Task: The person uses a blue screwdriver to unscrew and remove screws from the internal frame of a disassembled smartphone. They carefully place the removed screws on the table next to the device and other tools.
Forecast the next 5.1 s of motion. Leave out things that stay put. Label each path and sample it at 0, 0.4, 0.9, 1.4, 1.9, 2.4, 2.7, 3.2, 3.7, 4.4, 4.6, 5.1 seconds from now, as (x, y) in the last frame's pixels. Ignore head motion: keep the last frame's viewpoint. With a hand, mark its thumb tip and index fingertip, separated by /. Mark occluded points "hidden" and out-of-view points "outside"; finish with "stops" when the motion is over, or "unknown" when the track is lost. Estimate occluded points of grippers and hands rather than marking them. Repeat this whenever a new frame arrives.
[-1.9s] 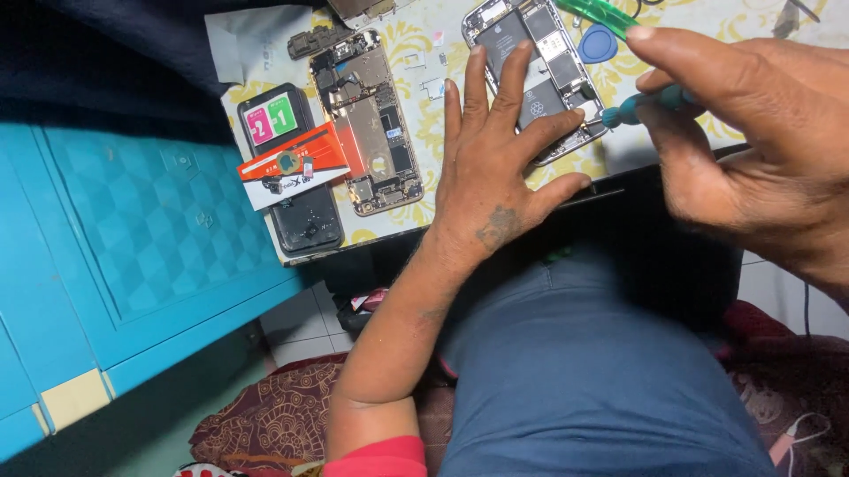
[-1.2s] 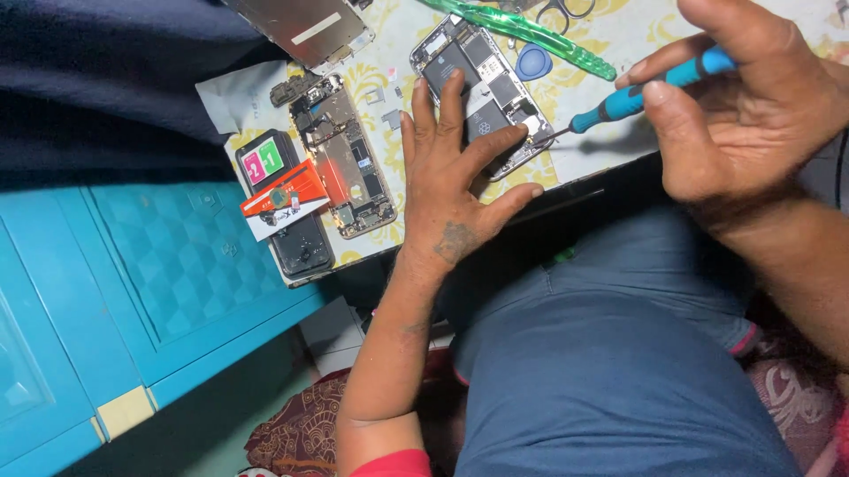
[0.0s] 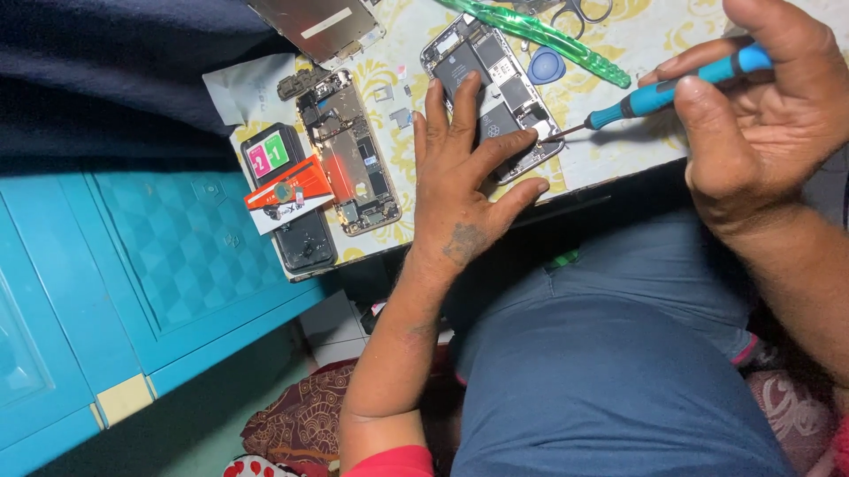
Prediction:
blue screwdriver: (658, 97) (667, 94) (637, 64) (581, 69) (587, 67) (691, 88) (679, 92) (667, 93) (670, 98) (685, 109) (681, 112) (673, 109)
left hand: (544, 181)/(531, 138) (542, 183)/(528, 138) (466, 179)/(437, 150) (443, 166)/(450, 152) (452, 157)/(453, 151) (447, 169)/(446, 162) (454, 156)/(454, 150) (502, 141)/(502, 135) (513, 148)/(518, 147) (392, 126)/(394, 130) (361, 125)/(361, 124) (344, 127)/(350, 123)
right hand: (684, 79)/(734, 3) (702, 81)/outside (681, 44)/outside (622, 39)/outside (625, 45)/outside (750, 74)/(725, 52) (716, 86)/outside (693, 91)/(770, 2) (701, 100)/(782, 6) (718, 112)/(800, 15) (718, 114)/(787, 17) (712, 107)/(695, 80)

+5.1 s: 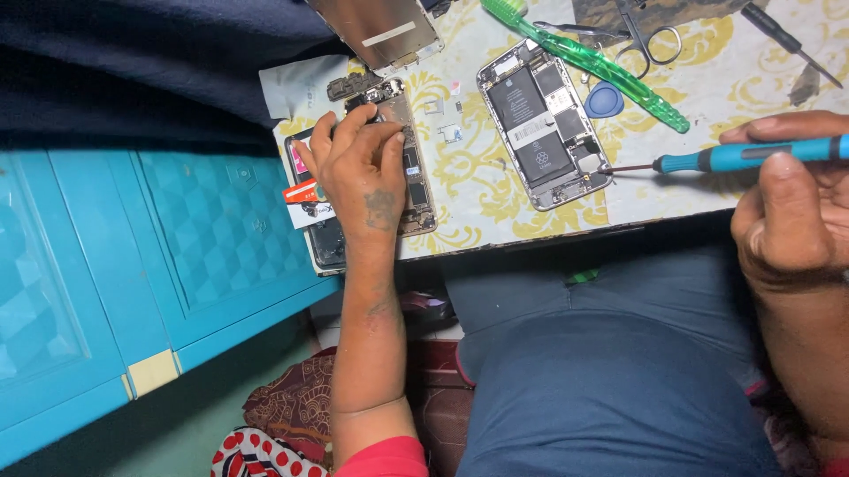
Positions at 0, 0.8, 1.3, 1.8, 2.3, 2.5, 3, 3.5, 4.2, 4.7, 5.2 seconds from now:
left hand: (394, 134)/(400, 131) (399, 118)/(400, 104) (599, 197)/(593, 153) (597, 198)/(587, 154) (598, 197)/(585, 146) (601, 197)/(585, 147) (610, 188)/(586, 146) (603, 195)/(582, 153) (583, 189)/(572, 146) (588, 185)/(573, 146) (575, 182)/(575, 145)
right hand: (776, 162)/(761, 131) (787, 155)/outside (783, 163)/outside (782, 166)/outside (781, 164)/outside (778, 164)/outside (778, 168)/outside (773, 161)/outside (774, 156)/outside stops

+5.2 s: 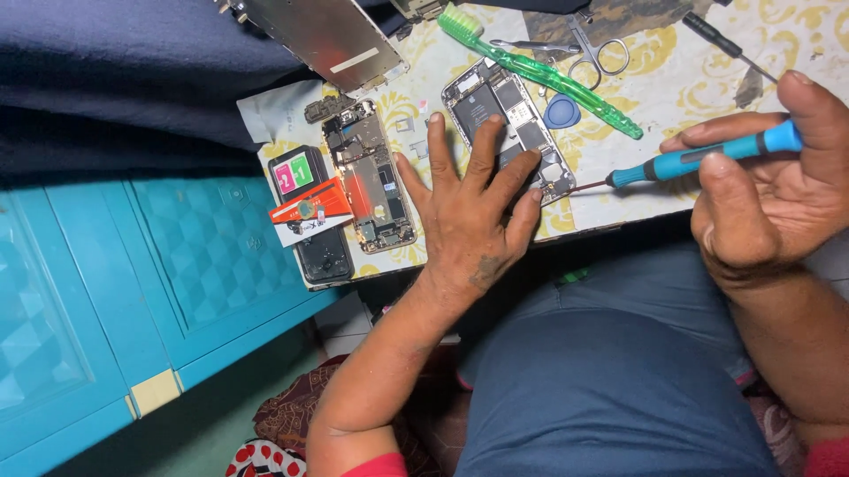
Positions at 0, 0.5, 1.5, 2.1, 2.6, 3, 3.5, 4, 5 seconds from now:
blue screwdriver: (686, 162) (690, 157) (692, 157) (697, 156) (695, 156) (700, 141) (483, 90) (391, 98) (423, 83)
left hand: (537, 190)/(534, 155) (527, 187)/(534, 165) (513, 189)/(535, 167) (512, 191)/(539, 163) (514, 194)/(539, 166) (542, 214)/(537, 179) (511, 224)/(510, 210) (502, 228)/(492, 216) (496, 238)/(490, 220)
right hand: (717, 156)/(795, 78) (723, 149)/(812, 63) (726, 151)/(816, 67) (736, 155)/(830, 62) (734, 153)/(827, 63) (743, 141)/(739, 113) (496, 67)/(508, 28) (393, 78)/(389, 70) (428, 56)/(430, 42)

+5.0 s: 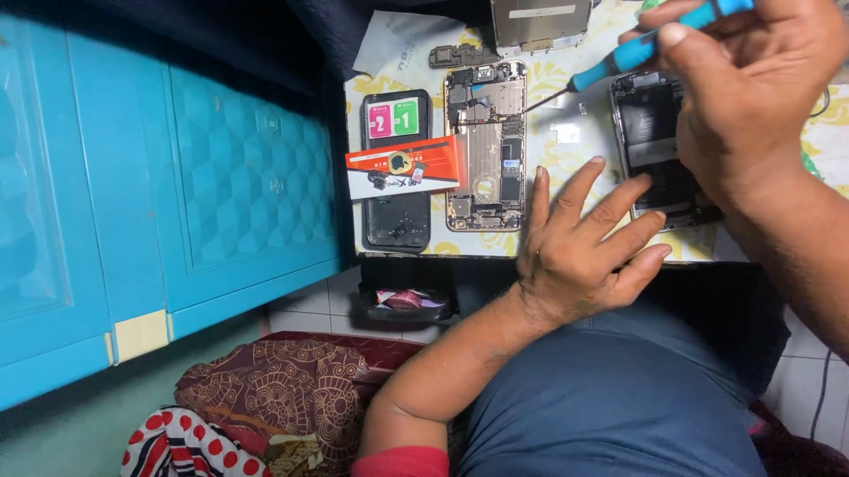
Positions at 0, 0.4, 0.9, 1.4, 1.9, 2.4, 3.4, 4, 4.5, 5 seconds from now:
blue screwdriver: (637, 53) (762, 78) (668, 68) (669, 49) (825, 152) (843, 147) outside outside outside outside
left hand: (666, 241)/(656, 221) (633, 236)/(628, 229) (624, 243)/(618, 234) (519, 156)/(500, 117) (645, 199)/(675, 196) (678, 193)/(700, 187) (664, 168)/(676, 169) (663, 173)/(675, 171) (662, 174)/(676, 172) (675, 177)/(681, 174)
right hand: (663, 23)/(678, 8) (824, 53)/outside (705, 36)/(728, 28) (709, 14)/outside outside outside outside outside outside outside

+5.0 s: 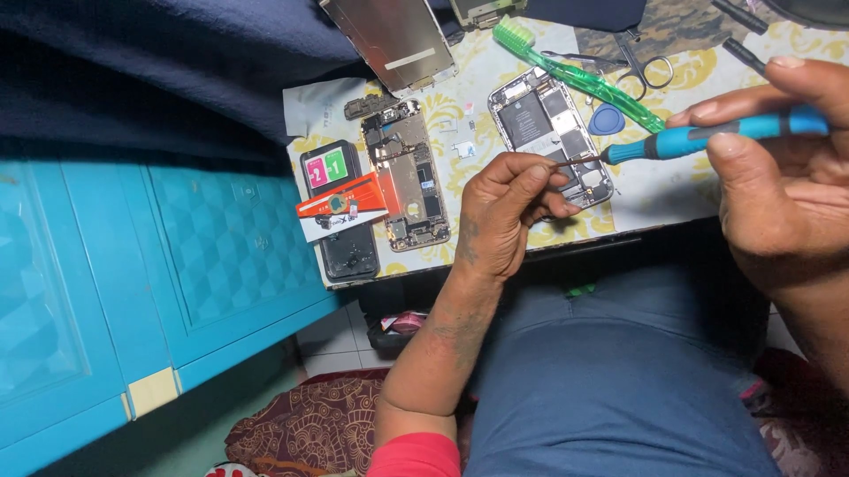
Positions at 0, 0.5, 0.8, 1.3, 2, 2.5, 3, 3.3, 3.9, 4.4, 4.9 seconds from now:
blue screwdriver: (694, 140) (689, 148) (694, 142) (718, 136) (669, 128) (655, 127) (648, 122) (643, 124) (638, 126) (634, 127) (627, 129)
left hand: (544, 171)/(552, 167) (546, 172)/(554, 168) (547, 171)/(559, 164) (539, 168)/(554, 156) (597, 190)/(573, 145) (596, 189)/(574, 149) stops
right hand: (723, 131)/(777, 64) (711, 146)/(772, 80) (719, 134)/(777, 64) (766, 126)/(826, 44) (691, 128)/(702, 64) (675, 123)/(679, 57) (666, 112)/(664, 55) (662, 116)/(652, 55) (658, 117)/(640, 59) (654, 115)/(633, 63) (645, 115)/(626, 66)

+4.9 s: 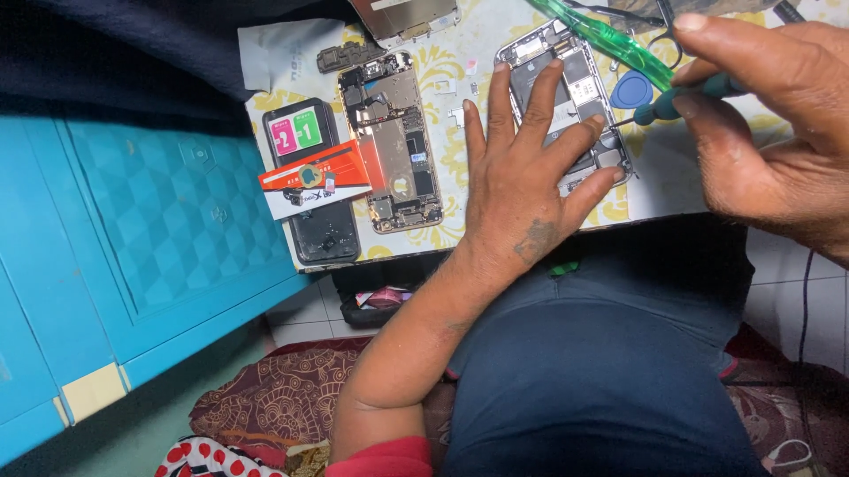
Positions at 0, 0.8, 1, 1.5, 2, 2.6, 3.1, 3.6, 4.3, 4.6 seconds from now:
blue screwdriver: (677, 103) (677, 111) (671, 113) (667, 113) (673, 110) (676, 106) (681, 103) (666, 116) (655, 119) (649, 118)
right hand: (697, 87)/(692, 22) (686, 101)/(658, 51) (701, 110)/(651, 44) (700, 106)/(646, 55) (700, 100)/(662, 47) (704, 91)/(675, 38) (707, 88)/(682, 27) (690, 107)/(653, 64) (686, 109)/(628, 71) (673, 101)/(631, 82)

